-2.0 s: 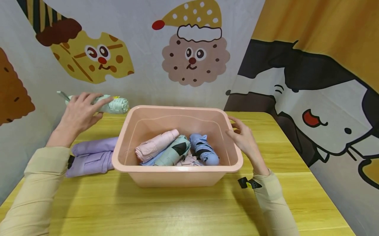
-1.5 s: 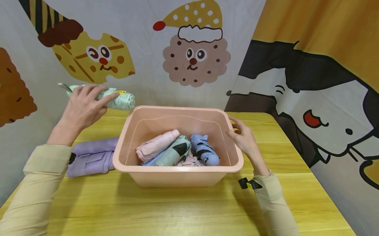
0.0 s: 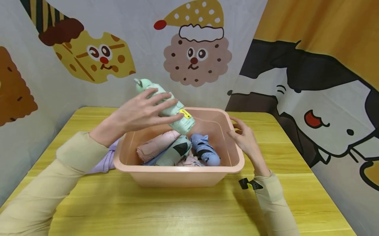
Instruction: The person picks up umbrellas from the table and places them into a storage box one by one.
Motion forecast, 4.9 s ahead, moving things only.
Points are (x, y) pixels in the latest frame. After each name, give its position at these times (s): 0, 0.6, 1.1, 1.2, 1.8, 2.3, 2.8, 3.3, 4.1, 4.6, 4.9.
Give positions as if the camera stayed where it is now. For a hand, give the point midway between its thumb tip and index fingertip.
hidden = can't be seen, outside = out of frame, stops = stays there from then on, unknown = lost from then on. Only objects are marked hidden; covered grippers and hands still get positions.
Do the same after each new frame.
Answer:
mint green folded umbrella: (168, 106) (188, 122) (197, 134) (198, 135) (199, 146) (195, 145) stops
smooth lavender folded umbrella: (113, 146) (113, 146) (113, 146) (113, 146) (113, 146) (113, 146) (113, 146) (113, 146) (113, 146) (103, 143) (102, 143)
left hand: (173, 114) (193, 129) (202, 141) (203, 142) (200, 146) (197, 141) (164, 113) (125, 117) (114, 142) stops

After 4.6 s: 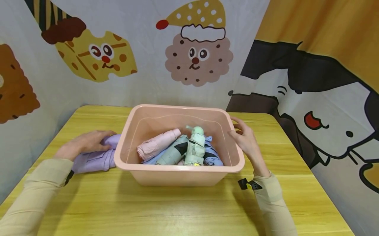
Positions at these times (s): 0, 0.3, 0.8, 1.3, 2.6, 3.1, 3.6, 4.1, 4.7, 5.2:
smooth lavender folded umbrella: (105, 142) (104, 142) (105, 142) (104, 142) (100, 119) (100, 110) (95, 103) (105, 98) (134, 96) (166, 105)
left hand: (115, 142) (114, 142) (113, 142) (113, 140) (108, 119) (109, 112) (104, 104) (114, 98) (140, 98) (171, 106)

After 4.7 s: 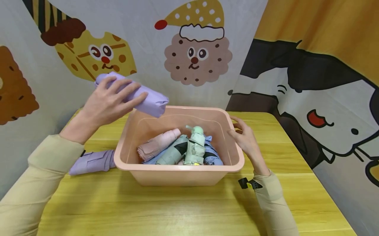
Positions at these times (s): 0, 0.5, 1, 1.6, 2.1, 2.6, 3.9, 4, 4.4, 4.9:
smooth lavender folded umbrella: (133, 94) (165, 103) (190, 117) (196, 133) (195, 136) (190, 139) stops
left hand: (139, 97) (170, 105) (197, 126) (204, 137) (201, 139) (190, 134) (114, 150) (114, 154) (111, 160) (111, 160)

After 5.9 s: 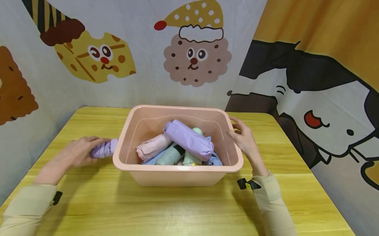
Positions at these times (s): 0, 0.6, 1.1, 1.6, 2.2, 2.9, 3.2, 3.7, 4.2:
lavender umbrella with square handle: (92, 151) (86, 135) (82, 125) (93, 112) (116, 111) (152, 109) (167, 111) (186, 116) (190, 123)
left hand: (104, 151) (97, 138) (96, 128) (106, 118) (129, 118) (163, 118) (177, 123) (196, 122) (201, 130)

